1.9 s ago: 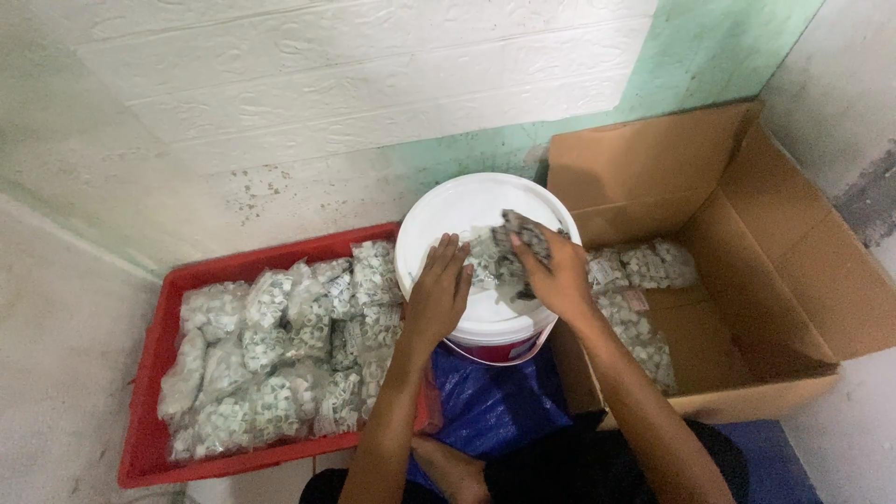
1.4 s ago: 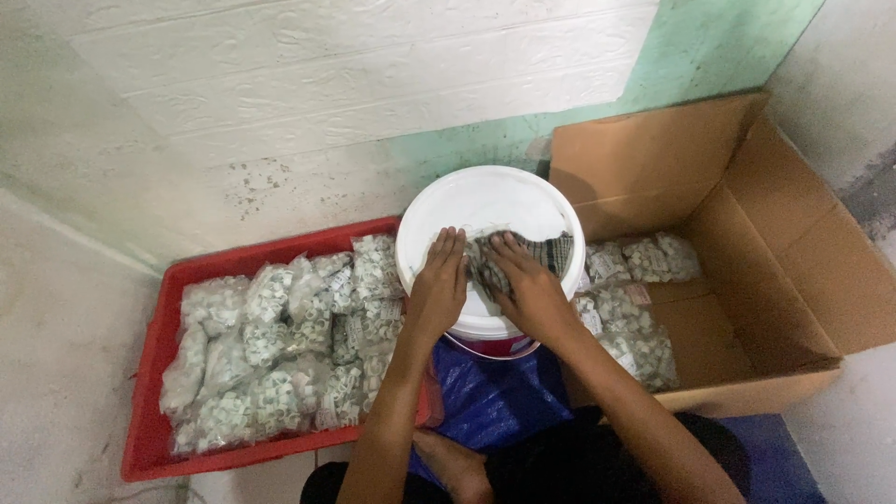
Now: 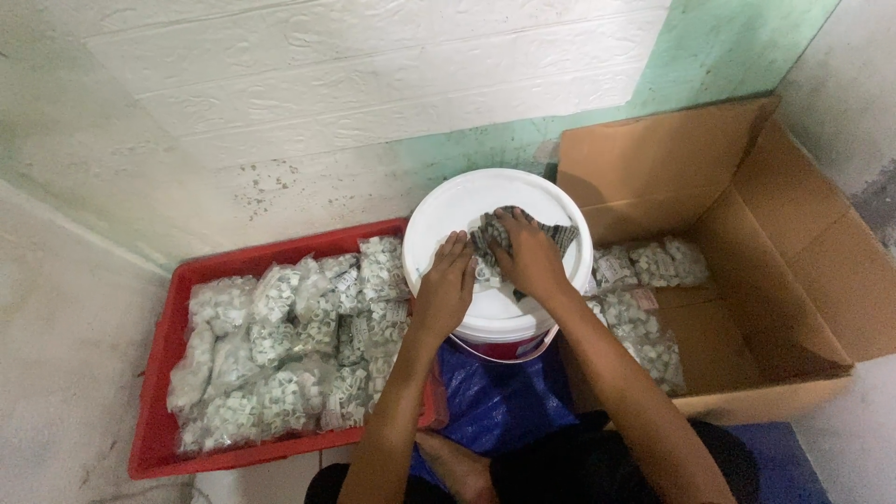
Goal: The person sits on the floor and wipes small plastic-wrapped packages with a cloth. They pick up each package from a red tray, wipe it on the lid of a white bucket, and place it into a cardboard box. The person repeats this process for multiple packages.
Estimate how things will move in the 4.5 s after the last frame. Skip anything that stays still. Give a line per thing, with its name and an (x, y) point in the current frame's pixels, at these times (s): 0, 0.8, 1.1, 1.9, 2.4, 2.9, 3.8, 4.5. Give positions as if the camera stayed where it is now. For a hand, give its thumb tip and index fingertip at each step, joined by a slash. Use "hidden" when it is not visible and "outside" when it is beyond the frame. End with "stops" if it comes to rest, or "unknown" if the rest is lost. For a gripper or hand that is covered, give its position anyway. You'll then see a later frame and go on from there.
grey striped cloth: (518, 244) (522, 254) (518, 239) (521, 243) (532, 265) (520, 244) (566, 265) (529, 263)
clear bag of small white parts: (480, 260) (478, 260) (484, 264) (484, 258) (488, 253) (482, 255) (493, 246) (487, 244)
left hand: (475, 258)/(475, 240) (473, 261)/(476, 238) (476, 259)/(474, 239) (478, 260)/(477, 237) (478, 261)/(476, 234) (484, 261)/(476, 235) (489, 249)/(479, 220) (482, 248)/(473, 211)
right hand: (490, 237)/(497, 213) (497, 270)/(489, 242) (489, 236)/(495, 213) (492, 237)/(498, 215) (510, 291)/(497, 260) (487, 242)/(492, 216) (569, 248)/(566, 243) (503, 260)/(508, 230)

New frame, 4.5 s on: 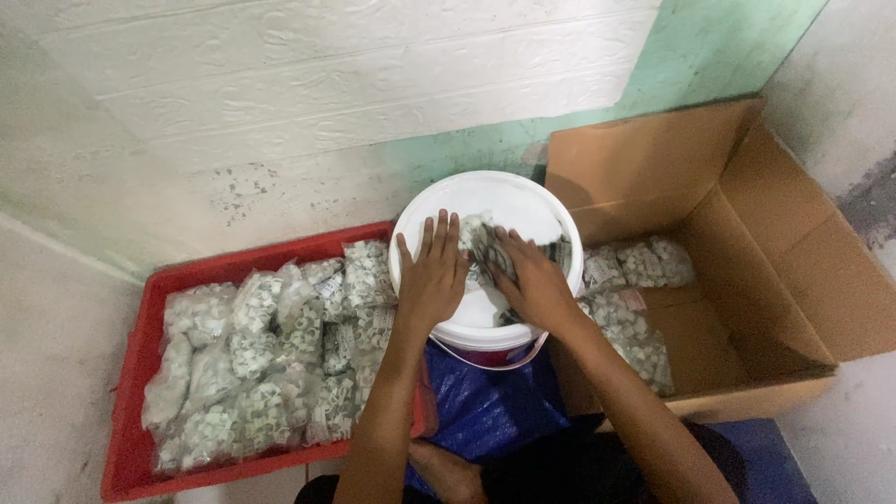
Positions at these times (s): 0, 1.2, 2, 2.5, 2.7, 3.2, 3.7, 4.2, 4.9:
grey striped cloth: (515, 266) (512, 252) (515, 261) (522, 253) (535, 264) (511, 242) (517, 264) (508, 237) (509, 232)
clear bag of small white parts: (473, 246) (477, 264) (474, 260) (475, 256) (480, 250) (475, 253) (477, 248) (471, 254) (474, 255)
left hand: (467, 252)/(458, 213) (471, 252)/(462, 217) (469, 251)/(462, 219) (483, 263)/(462, 232) (468, 250)/(465, 240) (470, 250)/(463, 213) (469, 254)/(464, 215) (468, 249)/(454, 218) (469, 251)/(457, 222)
right hand: (489, 264)/(493, 233) (487, 246)/(487, 215) (493, 264)/(487, 231) (505, 241)/(518, 224) (519, 265)/(530, 240) (486, 223)/(493, 201) (498, 294)/(487, 254) (472, 233)/(483, 207) (473, 221)/(486, 198)

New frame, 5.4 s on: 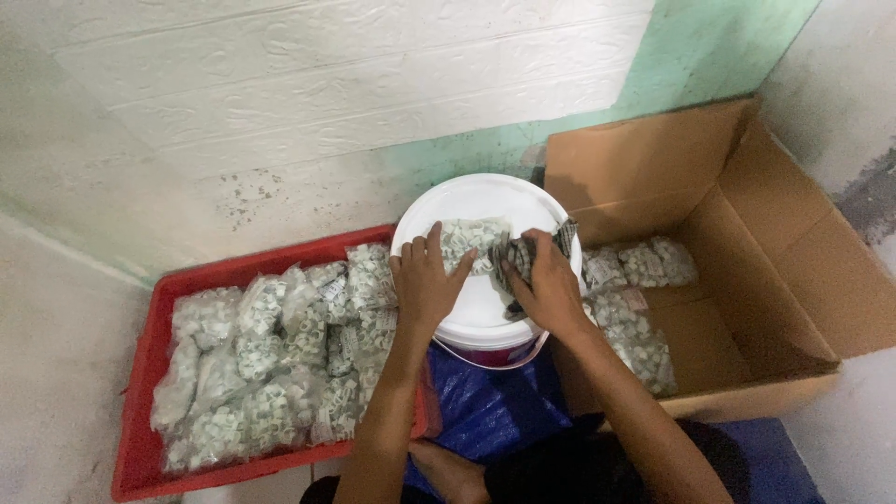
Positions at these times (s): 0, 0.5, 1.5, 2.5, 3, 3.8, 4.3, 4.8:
grey striped cloth: (526, 263) (522, 254) (507, 275) (507, 275) (507, 275) (507, 275) (507, 275) (529, 263)
clear bag of small white parts: (472, 245) (430, 236) (456, 241) (459, 259) (457, 259) (455, 236) (446, 230) (464, 242)
left hand: (476, 252)/(436, 222) (427, 251)/(399, 213) (454, 243)/(415, 206) (452, 242)/(451, 236) (454, 248)/(434, 223) (465, 259)/(437, 222) (459, 255)/(440, 224) (462, 256)/(452, 227)
right hand: (510, 263)/(524, 232) (481, 248)/(490, 230) (480, 226)/(477, 224) (474, 239)/(485, 259) (475, 234)/(480, 250) (466, 253)/(471, 241) (473, 251)/(476, 243) (530, 250)/(534, 242)

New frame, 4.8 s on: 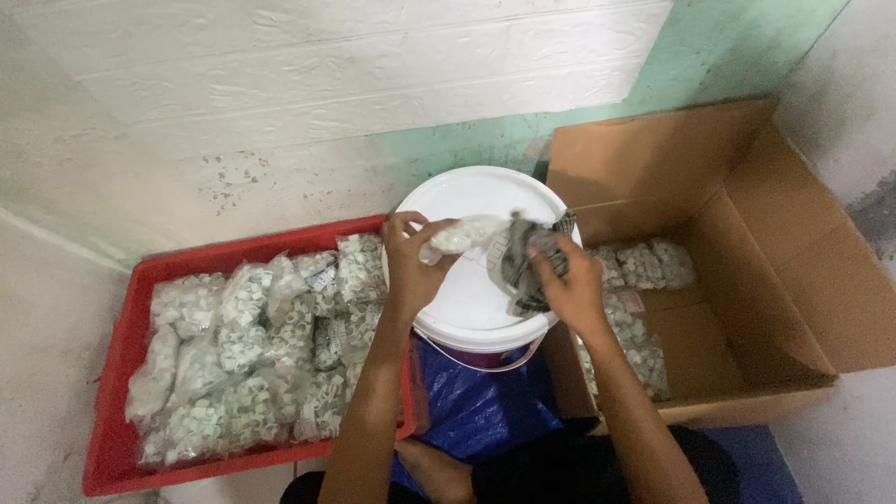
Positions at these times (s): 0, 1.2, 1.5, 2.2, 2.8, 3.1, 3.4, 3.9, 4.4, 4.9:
grey striped cloth: (532, 262) (517, 257) (504, 235) (501, 240) (515, 261) (499, 222) (517, 265) (543, 272) (507, 241) (511, 263)
clear bag of small white parts: (465, 237) (466, 252) (457, 262) (461, 264) (467, 253) (467, 260) (469, 251) (476, 251) (470, 260) (470, 256)
left hand: (463, 251)/(454, 220) (473, 294)/(459, 223) (479, 292)/(461, 234) (479, 291)/(458, 235) (458, 292)/(460, 222) (481, 286)/(464, 233) (469, 292)/(459, 221) (451, 273)/(467, 246) (458, 267)/(462, 249) (460, 261)/(467, 233)
right hand: (533, 248)/(538, 239) (474, 286)/(469, 251) (458, 223)/(461, 201) (467, 231)/(466, 206) (480, 272)/(475, 241) (464, 210)/(463, 195) (497, 302)/(478, 268) (553, 237)/(579, 229) (479, 238)/(471, 215) (490, 274)/(479, 247)

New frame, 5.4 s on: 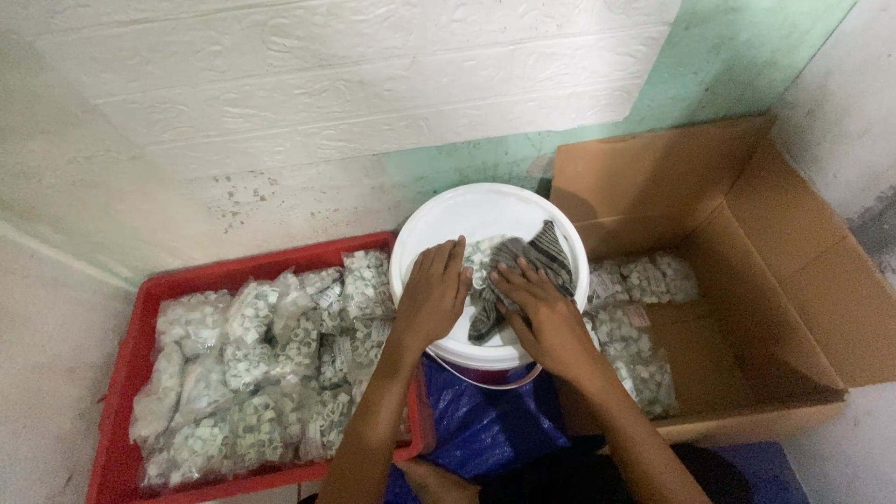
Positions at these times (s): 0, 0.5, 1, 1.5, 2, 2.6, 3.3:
grey striped cloth: (522, 274) (514, 248) (517, 263) (528, 268) (518, 253) (522, 264) (523, 269)
left hand: (470, 269)/(465, 241) (467, 278)/(463, 239) (466, 272)/(465, 238) (464, 289)/(467, 243) (487, 290)/(471, 245) (496, 299)/(470, 238) (498, 306)/(465, 239)
right hand: (506, 306)/(486, 275) (483, 249)/(474, 226) (489, 267)/(476, 242) (504, 277)/(504, 255) (490, 246)/(482, 224) (497, 282)/(480, 255) (506, 300)/(490, 278)

